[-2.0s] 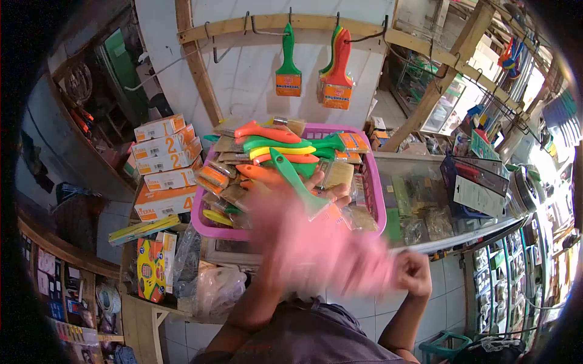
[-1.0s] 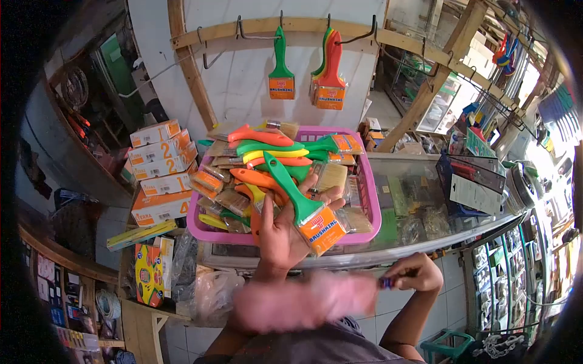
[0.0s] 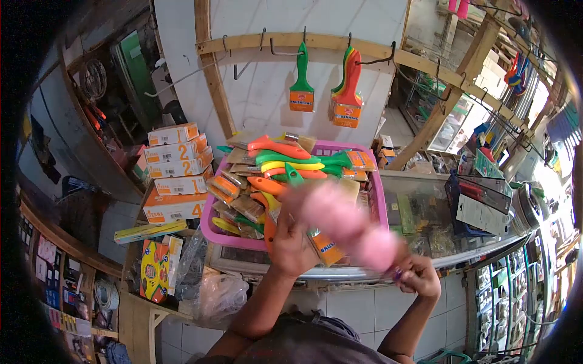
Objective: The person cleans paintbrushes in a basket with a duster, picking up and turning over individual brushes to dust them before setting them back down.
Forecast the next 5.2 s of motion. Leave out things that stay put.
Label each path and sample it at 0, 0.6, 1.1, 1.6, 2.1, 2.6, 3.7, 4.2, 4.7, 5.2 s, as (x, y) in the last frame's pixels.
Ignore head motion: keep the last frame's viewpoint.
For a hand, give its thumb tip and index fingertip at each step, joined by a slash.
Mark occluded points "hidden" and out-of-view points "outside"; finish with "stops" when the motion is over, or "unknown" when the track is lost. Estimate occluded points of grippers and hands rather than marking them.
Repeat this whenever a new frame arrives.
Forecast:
pink feather duster: (351, 229) (333, 328) (328, 328) (337, 249) (357, 211) (328, 318) (330, 274) (346, 227) (348, 223) (346, 214)
green-handled paintbrush with orange label: (312, 221) (316, 216) (317, 216) (310, 207) (315, 220) (315, 216) (317, 216) (312, 226) stops
left hand: (281, 206)/(318, 188) (283, 203)/(332, 191) (287, 204)/(334, 192) (289, 210)/(327, 191) (291, 224)/(331, 196) (283, 205)/(331, 191) (282, 205)/(327, 190) (281, 208)/(307, 189) (285, 205)/(323, 188) (279, 208)/(306, 191)
right hand: (407, 283)/(399, 280) (399, 298)/(397, 292) (399, 295)/(395, 286) (400, 285)/(396, 276) (406, 278)/(403, 270) (401, 292)/(398, 281) (401, 294)/(399, 284) (401, 288)/(395, 278) (401, 274)/(394, 269) (401, 271)/(395, 266)

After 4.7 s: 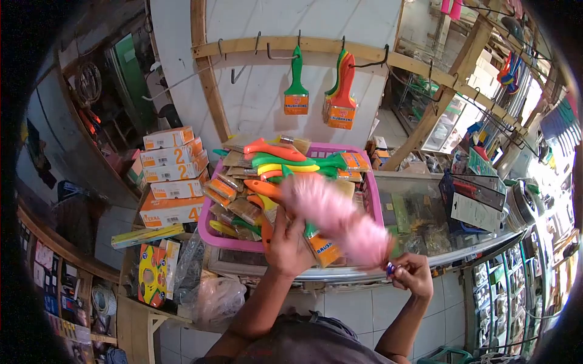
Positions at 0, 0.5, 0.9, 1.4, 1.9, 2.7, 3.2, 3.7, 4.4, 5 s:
pink feather duster: (344, 223) (342, 214) (320, 322) (313, 293) (341, 220) (336, 212) (323, 245) (323, 303) (337, 214) (340, 214)
green-handled paintbrush with orange label: (310, 227) (310, 226) (312, 217) (312, 216) (309, 226) (301, 218) (291, 206) (303, 216) stops
left hand: (282, 207)/(319, 189) (276, 209)/(302, 193) (280, 206)/(320, 188) (283, 206)/(321, 190) (289, 207)/(322, 192) (267, 213)/(300, 191) (271, 210)/(300, 186) (260, 217)/(299, 185) (260, 218)/(293, 191) (265, 216)/(300, 188)
right hand: (398, 272)/(391, 267) (398, 269)/(392, 264) (393, 290)/(389, 281) (390, 296)/(387, 286) (392, 282)/(391, 277) (381, 273)/(378, 265) (394, 275)/(385, 271) (395, 288)/(387, 274) (393, 272)/(388, 265) (392, 270)/(388, 263)

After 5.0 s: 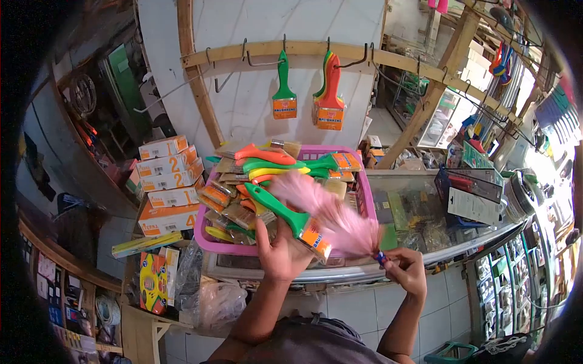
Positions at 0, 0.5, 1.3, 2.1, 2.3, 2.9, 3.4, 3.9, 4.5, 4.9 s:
pink feather duster: (332, 215) (320, 223) (317, 279) (307, 298) (332, 219) (318, 247) (317, 216) (278, 312) (299, 258) (334, 202)
green-handled paintbrush with orange label: (292, 219) (290, 232) (287, 212) (293, 221) (293, 226) (290, 219) (287, 234) (285, 226) (290, 223) (291, 226)
left hand: (256, 220)/(290, 191) (300, 230)/(302, 195) (273, 211)/(294, 199) (262, 211)/(306, 187) (259, 212)/(304, 191) (255, 215)/(305, 194) (258, 215)/(293, 197) (254, 214)/(298, 187) (258, 212)/(293, 189) (258, 214)/(293, 193)
right hand: (387, 269)/(383, 262) (379, 263)/(378, 256) (393, 279)/(390, 272) (386, 291)/(379, 282) (386, 280)/(382, 273) (384, 282)/(381, 276) (370, 277)/(369, 266) (350, 299)/(349, 286) (369, 272)/(370, 264) (373, 270)/(376, 260)

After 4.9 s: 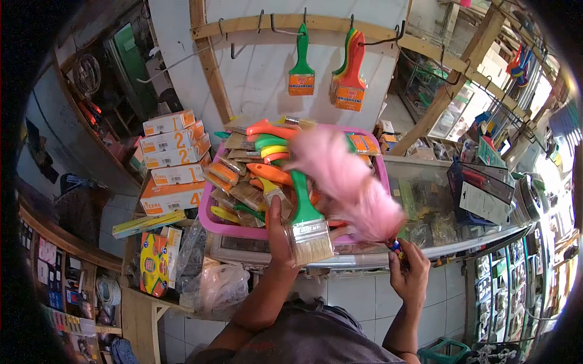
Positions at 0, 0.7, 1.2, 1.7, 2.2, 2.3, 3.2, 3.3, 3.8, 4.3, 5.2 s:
pink feather duster: (351, 187) (300, 271) (353, 212) (339, 232) (326, 279) (347, 221) (365, 207) (327, 287) (354, 217) (334, 276) (336, 273)
green-handled paintbrush with orange label: (305, 209) (307, 208) (296, 204) (325, 200) (322, 202) (322, 203) (319, 208) (325, 207) (308, 204) (324, 209) (325, 208)
left hand: (270, 195)/(308, 174) (295, 204)/(323, 183) (312, 215)/(311, 187) (286, 201)/(316, 176) (268, 200)/(318, 174) (265, 200)/(316, 175) (268, 202)/(313, 182) (272, 196)/(325, 173) (272, 200)/(315, 176) (270, 197)/(323, 176) (284, 204)/(319, 175)
right hand: (387, 261)/(391, 251) (384, 280)/(385, 263) (410, 267)/(418, 250) (408, 263)/(413, 249) (405, 275)/(405, 263) (405, 276)/(404, 265) (411, 269)/(409, 261) (406, 284)/(403, 275) (404, 279)/(403, 270) (402, 290)/(402, 279) (408, 280)/(407, 266)

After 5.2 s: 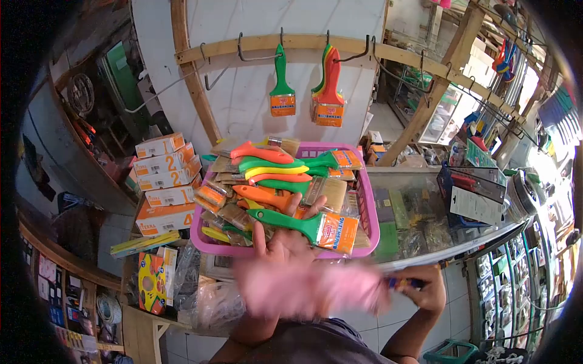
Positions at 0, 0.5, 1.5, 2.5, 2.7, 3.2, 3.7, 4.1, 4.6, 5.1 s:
pink feather duster: (323, 287) (318, 252) (333, 232) (305, 308) (316, 253) (320, 249) (321, 243) (313, 333) (308, 347) (307, 336)
green-handled paintbrush with orange label: (306, 226) (310, 224) hidden (285, 245) (279, 254) (280, 256) (279, 255) (281, 254) (281, 252) (284, 249)
left hand: (267, 224)/(300, 194) (254, 218)/(300, 194) (255, 223)/(293, 201) (277, 225)/(290, 206) (266, 227)/(290, 202) (254, 222)/(281, 195) (256, 231)/(283, 195) (257, 229)/(282, 194) (259, 226)/(284, 192) (265, 222)/(288, 195)
right hand: (395, 290)/(394, 277) (390, 285)/(389, 271) (392, 279)/(395, 263) (386, 306)/(384, 290) (385, 296)/(385, 279) (386, 289)/(385, 279) (385, 286)/(385, 275) (383, 308)/(378, 294) (376, 316)/(368, 305) (380, 316)/(373, 303)

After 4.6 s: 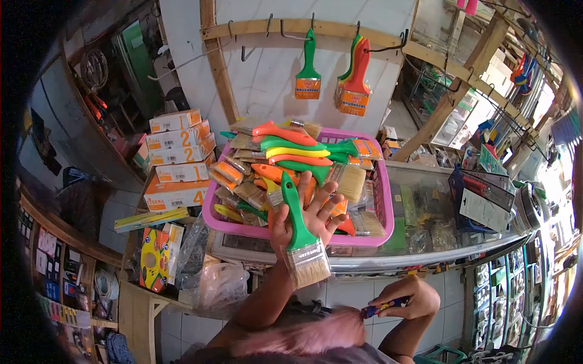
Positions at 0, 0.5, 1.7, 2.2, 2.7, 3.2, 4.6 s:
pink feather duster: (314, 335) (315, 324) (366, 235) (352, 263) (355, 276) (354, 306) (408, 207)
green-handled paintbrush with orange label: (300, 233) (302, 230) (321, 221) (321, 214) (329, 221) (331, 225) (289, 161)
left hand: (280, 204)/(308, 173) (286, 201)/(311, 176) (317, 212)/(324, 194) (299, 201)/(322, 189) (308, 197)/(331, 186) (296, 192)/(337, 180) (288, 147)/(299, 126)
right hand: (384, 308)/(378, 296) (389, 308)/(384, 294) (420, 288)/(424, 271) (413, 295)/(415, 280) (424, 296)/(421, 283) (426, 296)/(421, 283) (420, 254)/(428, 245)

